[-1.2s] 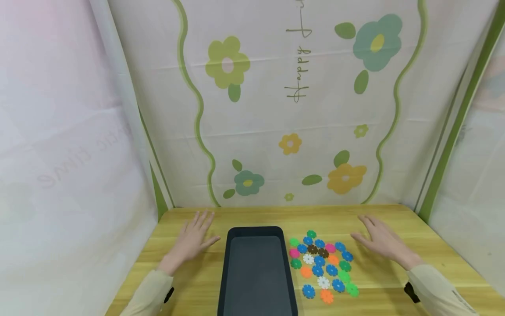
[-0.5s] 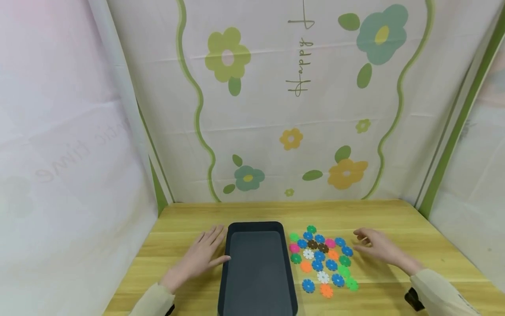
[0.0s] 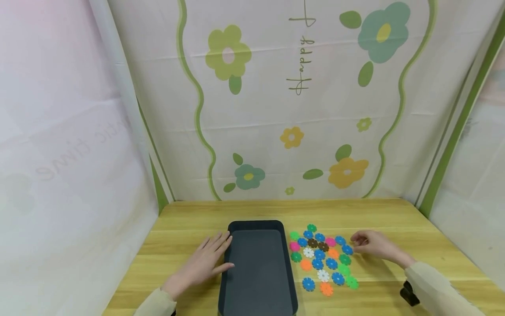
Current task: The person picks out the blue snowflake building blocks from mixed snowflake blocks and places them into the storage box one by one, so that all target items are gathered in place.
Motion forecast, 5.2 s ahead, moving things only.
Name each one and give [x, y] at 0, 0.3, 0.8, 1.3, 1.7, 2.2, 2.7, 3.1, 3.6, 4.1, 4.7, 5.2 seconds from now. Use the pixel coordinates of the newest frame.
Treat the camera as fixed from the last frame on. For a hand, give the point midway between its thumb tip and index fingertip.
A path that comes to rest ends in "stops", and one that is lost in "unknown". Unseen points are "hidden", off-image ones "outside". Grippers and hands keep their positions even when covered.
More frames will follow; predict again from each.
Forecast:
blue snowflake block: [347, 250] [347, 250] [347, 250] [347, 249] [348, 248] [347, 249] [345, 246] [334, 246] [315, 250] [296, 254] [268, 267] [252, 282]
right hand: [355, 249] [352, 252] [351, 253] [351, 253] [352, 253] [352, 250] [350, 246] [338, 247] [318, 249] [300, 252] [271, 265] [254, 280]

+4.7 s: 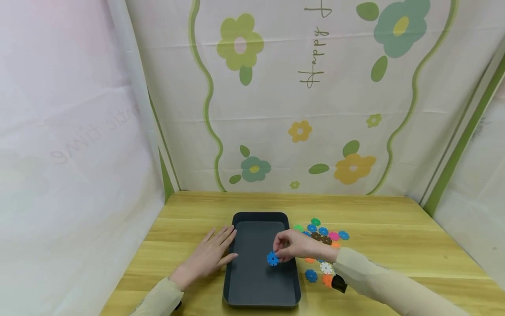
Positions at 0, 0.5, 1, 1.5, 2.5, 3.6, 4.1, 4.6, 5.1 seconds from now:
blue snowflake block: [273, 259] [257, 272] [250, 283] [248, 284] stops
right hand: [276, 257] [259, 271] [253, 280] [251, 283] [258, 273] [324, 234] [344, 231] [348, 236] [347, 237]

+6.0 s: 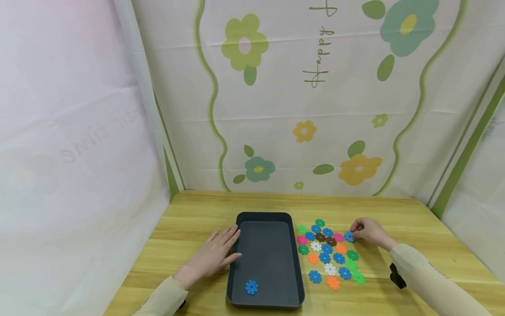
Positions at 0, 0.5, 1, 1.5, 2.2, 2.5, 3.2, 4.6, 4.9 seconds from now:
blue snowflake block: [350, 236] [348, 233] [333, 228] [306, 231] [271, 247] [262, 257] [256, 270] [252, 273] [251, 273]
right hand: [355, 236] [353, 234] [338, 229] [310, 231] [275, 246] [264, 255] [257, 267] [253, 269] [252, 269]

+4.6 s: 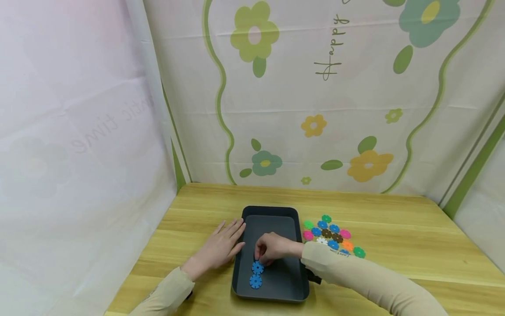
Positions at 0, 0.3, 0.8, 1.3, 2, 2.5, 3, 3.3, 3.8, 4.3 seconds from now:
right hand: [258, 264] [257, 264] [257, 261] [280, 244] [326, 230] [339, 228] stops

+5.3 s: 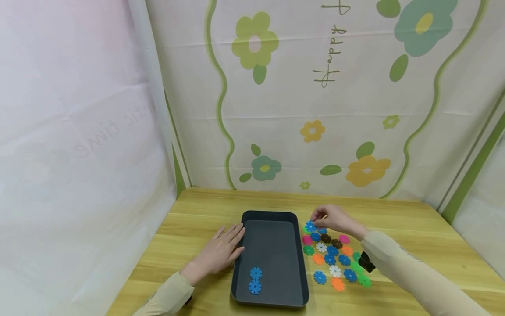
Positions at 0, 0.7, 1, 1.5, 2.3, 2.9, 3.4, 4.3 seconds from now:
blue snowflake block: [310, 226] [282, 238] [270, 244] [262, 256] [259, 259] stops
right hand: [313, 225] [285, 237] [273, 242] [262, 253] [256, 256] [255, 256] [254, 255] [279, 233]

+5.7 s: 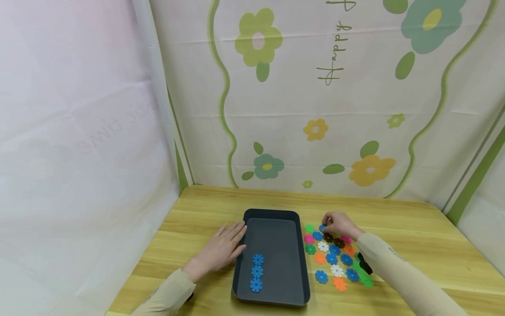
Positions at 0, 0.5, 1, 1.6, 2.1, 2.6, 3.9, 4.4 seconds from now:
blue snowflake block: [323, 228] [323, 228] [324, 227] [323, 226] [314, 219] [293, 220] [261, 243] [260, 245]
right hand: [324, 231] [324, 231] [327, 230] [328, 226] [317, 219] [296, 218] [262, 240] [261, 243]

